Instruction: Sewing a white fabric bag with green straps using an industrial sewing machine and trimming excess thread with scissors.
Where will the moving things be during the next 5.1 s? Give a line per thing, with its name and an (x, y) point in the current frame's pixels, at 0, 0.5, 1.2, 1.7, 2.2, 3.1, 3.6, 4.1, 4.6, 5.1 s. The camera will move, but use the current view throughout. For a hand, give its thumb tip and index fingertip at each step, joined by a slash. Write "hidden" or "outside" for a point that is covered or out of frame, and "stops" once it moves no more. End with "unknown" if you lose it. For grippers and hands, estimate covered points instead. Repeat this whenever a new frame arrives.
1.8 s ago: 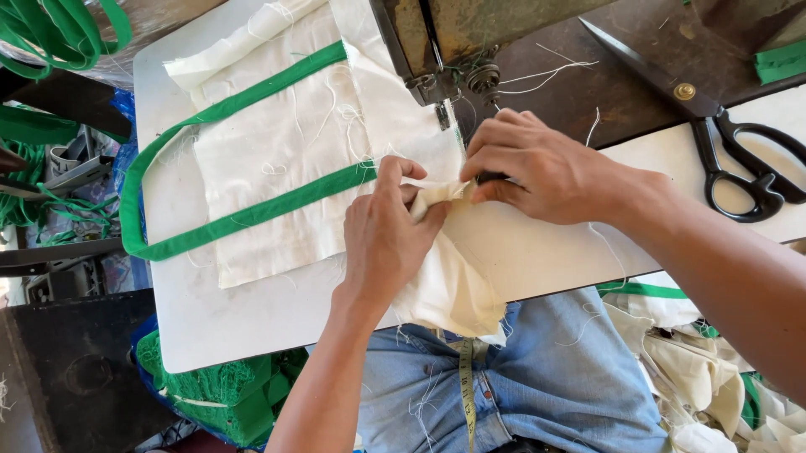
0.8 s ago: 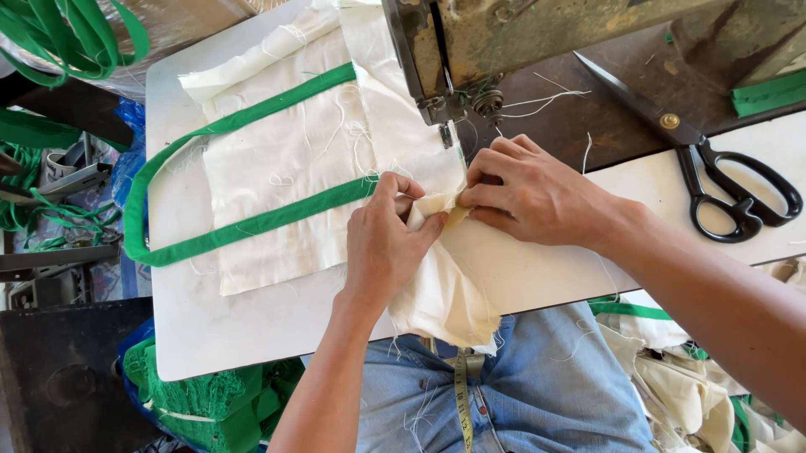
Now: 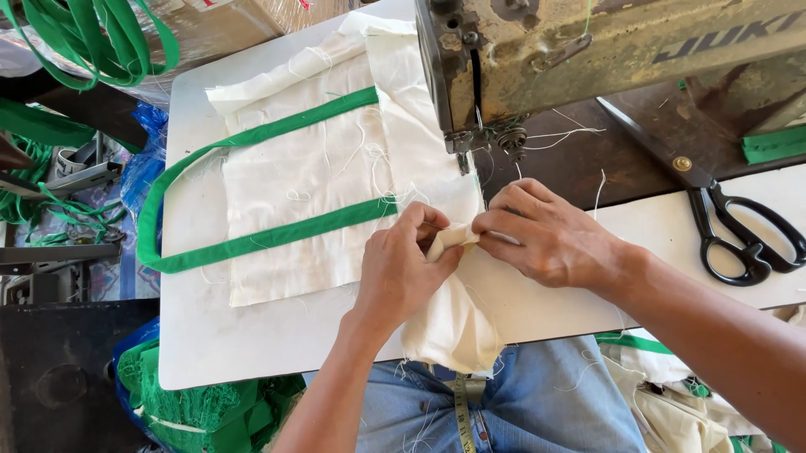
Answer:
white fabric bag with green straps: (338, 189) (339, 194) (338, 189) (336, 185) (339, 172) (339, 151) (344, 141) (356, 127) (356, 130) (346, 122)
left hand: (463, 251)/(444, 230) (465, 247)/(447, 231) (464, 250)/(451, 237) (467, 261)/(473, 255) (461, 214)/(463, 198) (451, 190)/(456, 175) (456, 197)/(461, 184) (462, 194)/(466, 190) (460, 198)/(466, 187) (440, 196)/(457, 179)
right hand: (476, 242)/(481, 241) (474, 236)/(478, 237) (475, 229)/(484, 234) (488, 240)/(489, 238) (478, 225)/(484, 233) (478, 192)/(477, 204) (491, 207)/(488, 212) (491, 264)/(479, 196) (497, 268)/(479, 205) (490, 236)/(480, 183)

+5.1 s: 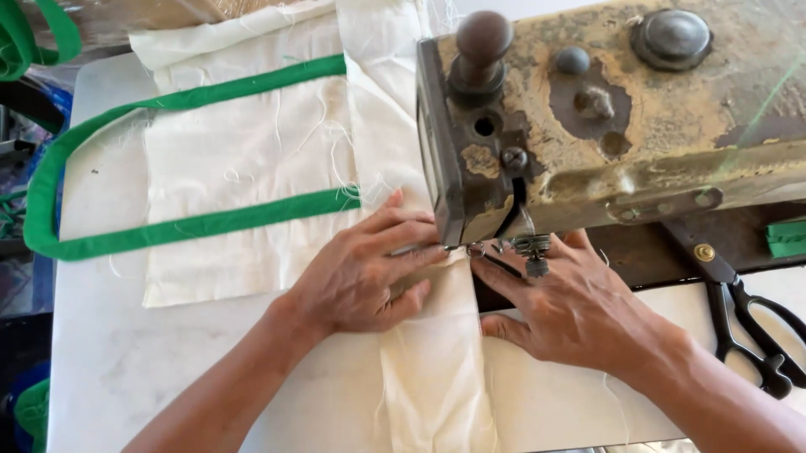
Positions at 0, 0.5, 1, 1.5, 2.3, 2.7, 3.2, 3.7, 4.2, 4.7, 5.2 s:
white fabric bag with green straps: (306, 174) (301, 164) (307, 157) (293, 211) (322, 410) (330, 423) (313, 421) (308, 398) (343, 415) (344, 405) (427, 434)
left hand: (423, 279)/(445, 257) (418, 260)/(440, 249) (421, 260)/(440, 244) (253, 294)/(217, 244) (375, 255)/(385, 242) (426, 258)/(386, 207) (390, 233)/(402, 226) (396, 237)/(402, 225) (412, 257)/(413, 237) (417, 256)/(418, 240) (425, 252)/(430, 239)
right hand: (479, 322)/(469, 254) (502, 283)/(494, 247) (527, 308)/(525, 268) outside/(497, 422) outside (524, 447)/(439, 440) outside outside outside outside outside

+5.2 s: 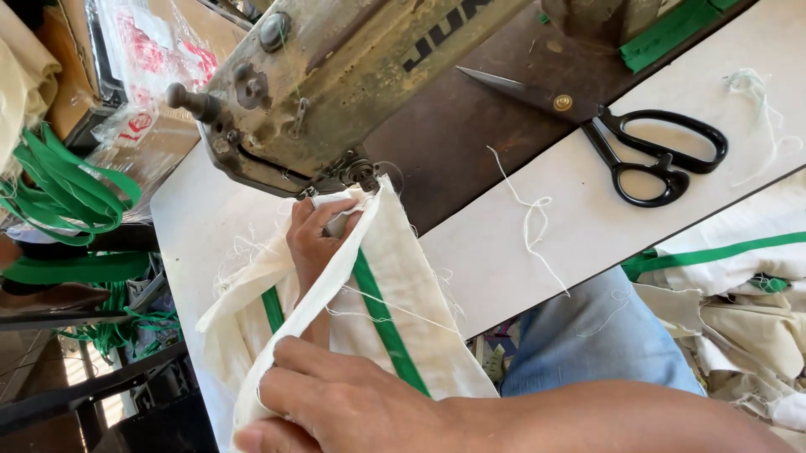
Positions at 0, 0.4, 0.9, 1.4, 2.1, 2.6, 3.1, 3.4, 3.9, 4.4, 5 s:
white fabric bag with green straps: (353, 325) (338, 343) (334, 353) (319, 348) (317, 345) (316, 333) (314, 357) (326, 346) (322, 332) (338, 326) (348, 344)
left hand: (358, 213)/(353, 202) (354, 213)/(351, 201) (338, 214)/(342, 197) (334, 209)/(335, 206) (326, 211)/(312, 200) (399, 359)/(369, 342) outside/(432, 444) outside/(445, 448) (395, 347)/(380, 298) (488, 440)/(475, 411) (469, 428)/(469, 427)
right hand: (248, 435)/(288, 428) (466, 429)/(501, 439) (403, 281)/(402, 262) (378, 239)/(371, 211) (400, 235)/(379, 203) (486, 394)/(506, 404) (479, 423)/(482, 382) (485, 414)/(485, 383) (527, 435)/(540, 399) (553, 445)/(553, 450) (517, 385)/(507, 359)

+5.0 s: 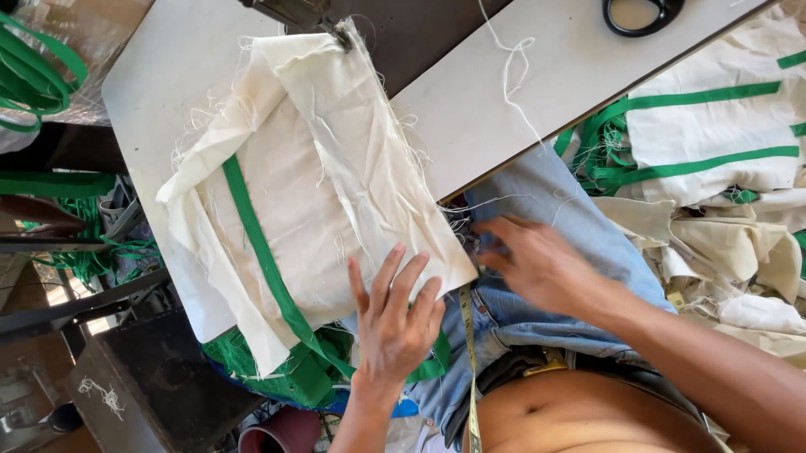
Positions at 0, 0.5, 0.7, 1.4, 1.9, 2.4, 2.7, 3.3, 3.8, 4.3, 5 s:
white fabric bag with green straps: (315, 201) (315, 195) (311, 196) (317, 196) (312, 200) (308, 201) (305, 201) (301, 203) (288, 209) (281, 208) (266, 201)
left hand: (437, 284)/(437, 285) (433, 293)/(443, 280) (466, 291)/(459, 286) (424, 313)/(425, 313) (440, 314)/(443, 311) (445, 320)/(445, 320) (443, 311)/(423, 299) (414, 307)/(420, 307) (424, 312)/(432, 305) (416, 309)/(420, 316) (370, 327)/(374, 331)
right hand: (488, 255)/(480, 235) (465, 275)/(456, 263) (466, 293)/(464, 276) (444, 257)/(462, 266) (453, 318)/(446, 272) (445, 314)/(446, 258) (445, 308)/(447, 267) (596, 259)/(599, 218) (443, 331)/(437, 319) (429, 272)/(424, 212) (413, 233)/(394, 155)

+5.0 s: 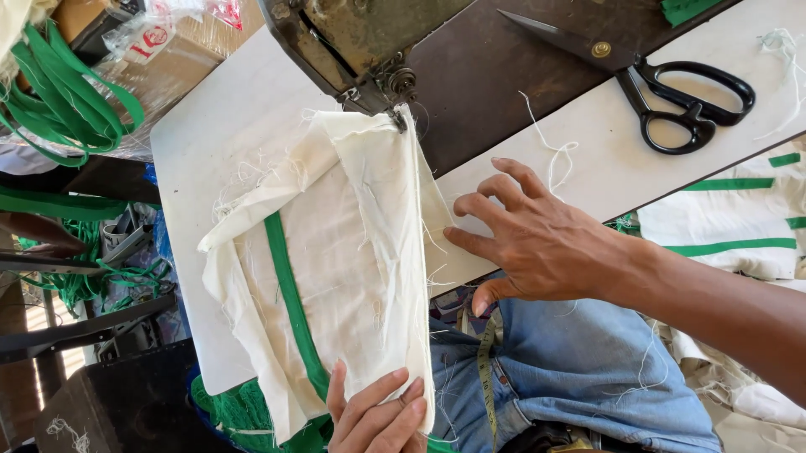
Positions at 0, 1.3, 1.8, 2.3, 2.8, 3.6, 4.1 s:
white fabric bag with green straps: (327, 267) (329, 274) (332, 277) (325, 276) (324, 261) (305, 213) (306, 205)
left hand: (420, 404)/(426, 410) (467, 383)/(473, 388) (466, 374)/(469, 385) (425, 233)/(426, 209) (401, 218)/(409, 195) (387, 158)/(391, 139) (389, 175)/(396, 148)
right hand: (470, 311)/(448, 231) (477, 323)/(454, 240) (476, 318)/(467, 245) (472, 326)/(457, 242) (473, 294)/(480, 234) (435, 216)/(413, 154) (436, 221)/(420, 153)

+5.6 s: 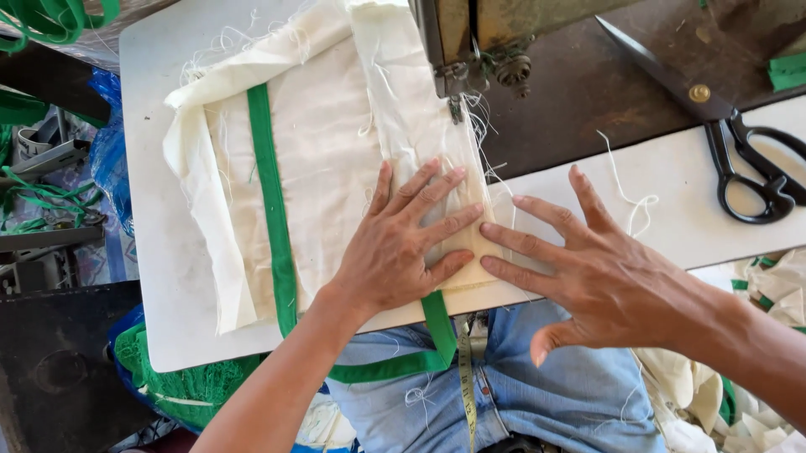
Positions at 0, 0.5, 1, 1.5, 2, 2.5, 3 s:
white fabric bag with green straps: (330, 164) (320, 127) (314, 100) (310, 101) (309, 108) (311, 109) (304, 106)
left hand: (472, 254)/(484, 210) (460, 219)/(472, 180) (453, 181)/(463, 144) (447, 166)/(453, 163) (449, 167)/(451, 162) (461, 180)/(462, 170) (456, 213)/(469, 175)
right hand: (532, 364)/(478, 261) (515, 308)/(471, 229) (511, 262)/(467, 190) (502, 135)/(543, 69) (495, 231)/(474, 180) (498, 191)/(478, 157) (487, 199)/(468, 185)

